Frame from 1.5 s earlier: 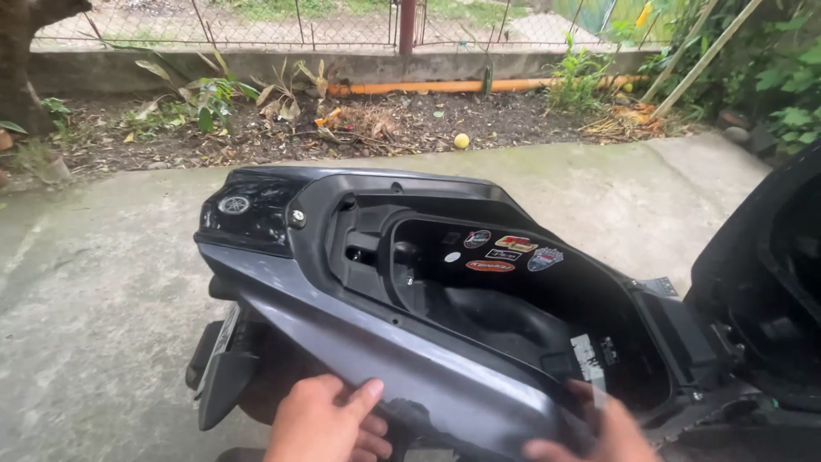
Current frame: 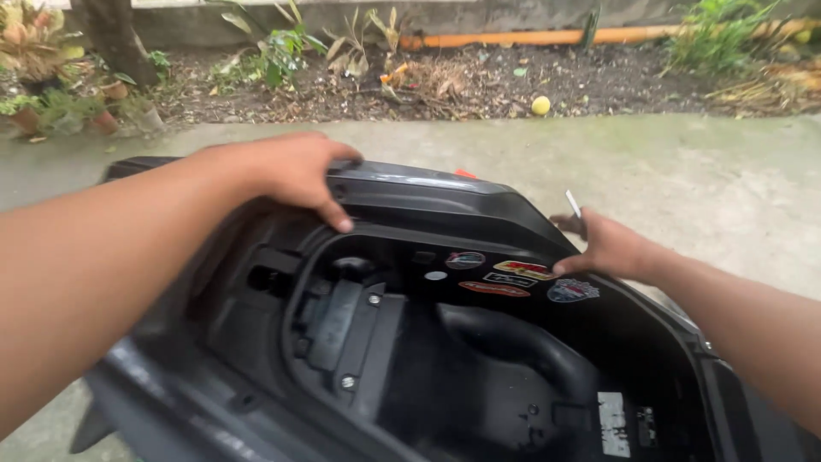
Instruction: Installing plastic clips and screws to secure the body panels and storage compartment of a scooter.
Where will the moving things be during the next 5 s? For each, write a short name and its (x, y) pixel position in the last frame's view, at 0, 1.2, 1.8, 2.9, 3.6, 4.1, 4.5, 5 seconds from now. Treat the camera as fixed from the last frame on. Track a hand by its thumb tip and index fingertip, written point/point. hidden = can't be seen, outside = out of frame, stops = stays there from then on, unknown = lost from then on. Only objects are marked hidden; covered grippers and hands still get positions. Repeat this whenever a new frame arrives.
silver L-shaped hex key: (573, 205) (575, 224) (588, 228) (693, 374) (481, 441) (550, 393) (513, 396) (513, 396)
left hand: (339, 233)/(355, 160) (404, 242)/(420, 177) (402, 237)/(422, 174) (416, 233)/(404, 194) outside/(475, 447) (468, 416)/(451, 393) (454, 411)/(439, 396) (449, 406)/(434, 400)
right hand: (553, 270)/(563, 218) (563, 268)/(568, 247) (571, 267)/(577, 251) (687, 374)/(668, 417) outside (538, 418)/(536, 403) (509, 426)/(512, 419) (527, 425)/(538, 403)

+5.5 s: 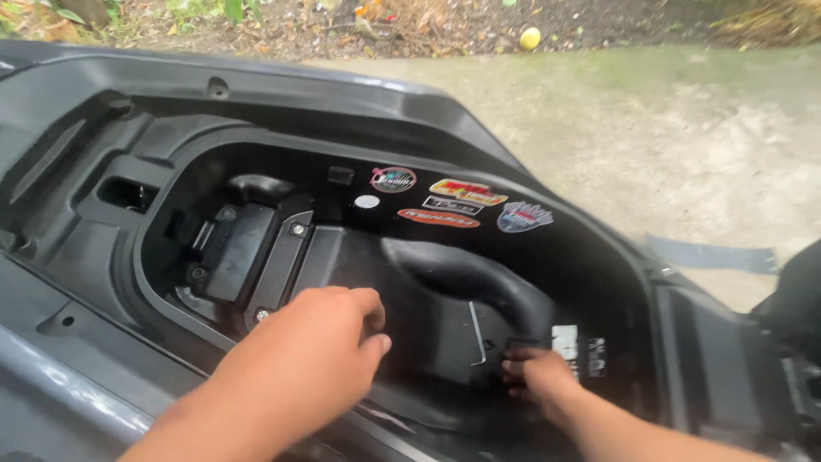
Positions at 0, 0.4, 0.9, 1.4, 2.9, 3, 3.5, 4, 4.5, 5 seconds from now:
black plastic push clip: hidden hidden (569, 366) (589, 370) hidden hidden hidden outside hidden hidden
left hand: (389, 345)/(377, 332) (481, 354)/(476, 357) (488, 391)/(476, 375) (474, 381)/(475, 377) unknown
right hand: (507, 367)/(504, 359) (545, 356)/(539, 351) (585, 374)/(582, 365) (604, 377)/(587, 369) unknown

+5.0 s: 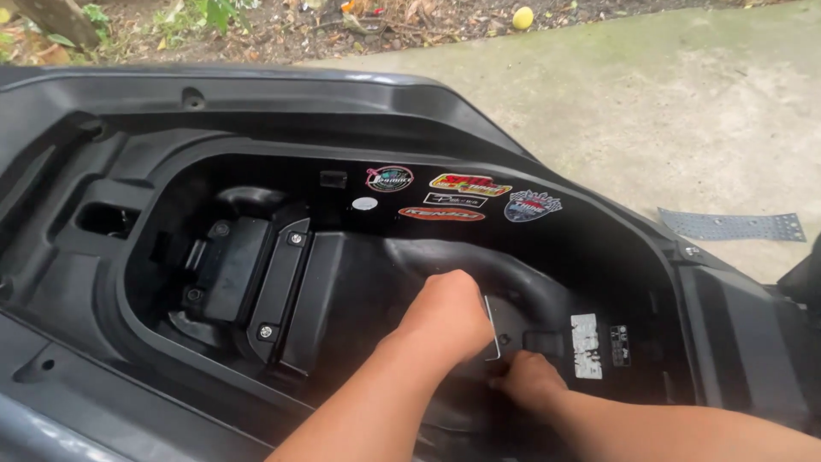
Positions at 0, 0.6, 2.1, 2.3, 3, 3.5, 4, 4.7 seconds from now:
black plastic push clip: hidden hidden (571, 157) (547, 156) (527, 168) stops
left hand: (468, 330)/(472, 333) (469, 327)/(473, 331) (529, 131)/(541, 90) (455, 194)/(449, 132) (453, 200)/(446, 148) stops
right hand: (494, 385)/(500, 374) (487, 382)/(500, 374) (587, 152)/(570, 150) (563, 151)/(550, 146) (532, 171)/(531, 165) (529, 170)/(528, 168) (529, 172)/(524, 167) (529, 177)/(528, 168)

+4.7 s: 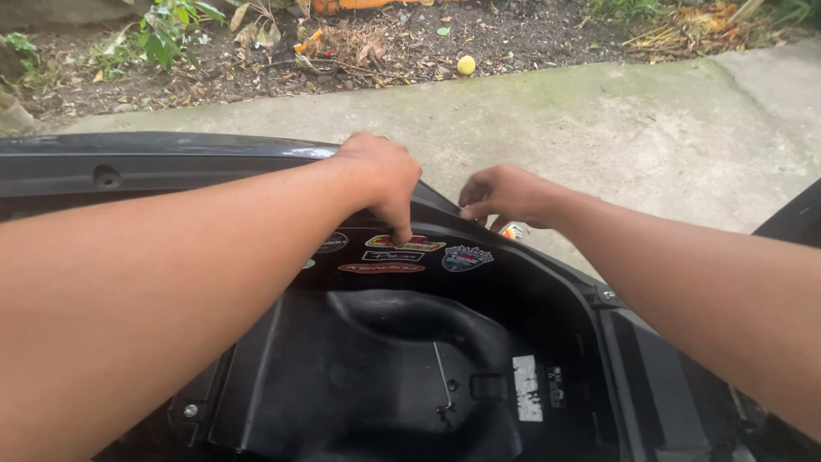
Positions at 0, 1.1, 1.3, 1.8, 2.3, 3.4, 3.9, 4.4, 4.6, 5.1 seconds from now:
small black plastic clip: hidden hidden hidden hidden hidden hidden (489, 302) (232, 217) (119, 195) (59, 135)
left hand: (395, 249)/(389, 199) (390, 244)/(395, 178) (388, 244)/(394, 177) (385, 244)/(389, 185) (387, 244)/(394, 185) (394, 243)/(396, 189) (442, 188)/(444, 169) (205, 203)/(234, 204) (89, 190)/(127, 180) outside/(5, 140)
right hand: (469, 218)/(468, 209) (469, 270)/(470, 278) (467, 211)/(475, 214) (453, 212)/(480, 217) (461, 202)/(471, 209) (468, 408)/(475, 400) (494, 315)/(489, 299) (239, 221)/(252, 212) (104, 189)/(126, 177) (64, 145)/(68, 120)

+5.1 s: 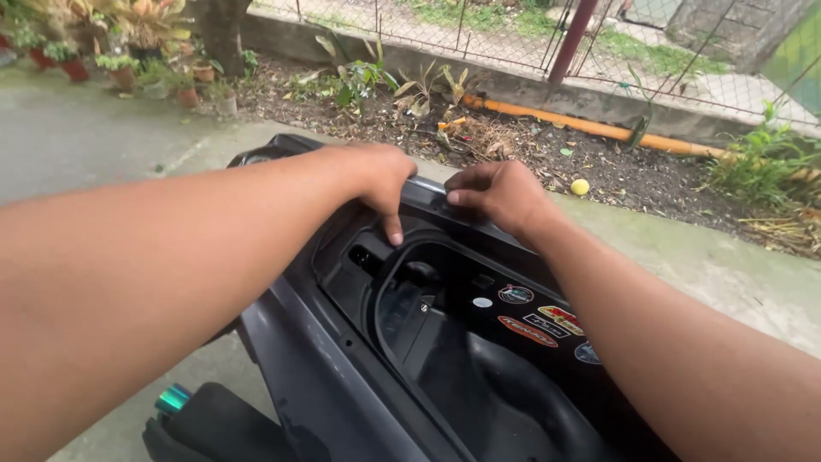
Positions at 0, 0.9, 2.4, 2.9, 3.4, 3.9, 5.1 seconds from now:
small black plastic clip: (448, 195) (445, 197) (538, 193) (485, 183) (442, 201) hidden hidden
left hand: (391, 247)/(404, 184) (424, 194)/(409, 173) (424, 186)/(419, 175) (405, 153)/(403, 133) (277, 229)/(194, 215) (369, 144)/(346, 92) (438, 211)/(442, 185)
right hand: (453, 202)/(451, 189) (450, 202)/(453, 193) (541, 189)/(538, 190) (487, 184)/(487, 182) (445, 203)/(453, 196) (450, 215)/(457, 210) (610, 245)/(614, 231)

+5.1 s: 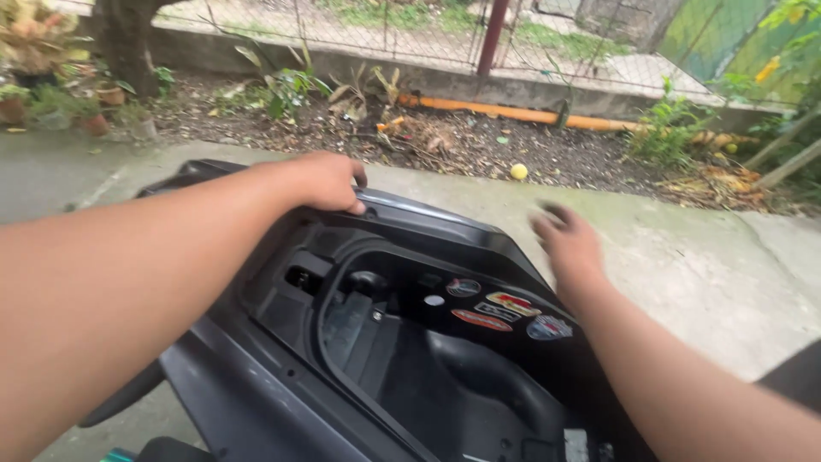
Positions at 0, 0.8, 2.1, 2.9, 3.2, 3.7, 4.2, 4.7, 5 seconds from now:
left hand: (359, 211)/(362, 183) (366, 215)/(358, 184) (337, 175)/(325, 136) (258, 446)/(231, 439) (243, 460)/(227, 436) outside/(200, 455) (388, 431)/(386, 431) (441, 395)/(430, 371) (237, 431)/(184, 430)
right hand: (532, 224)/(536, 210) (538, 421)/(535, 419) (505, 243)/(514, 228) outside outside (500, 457)/(510, 442) (502, 425)/(504, 428) (488, 449)/(477, 434) (358, 423)/(353, 417)

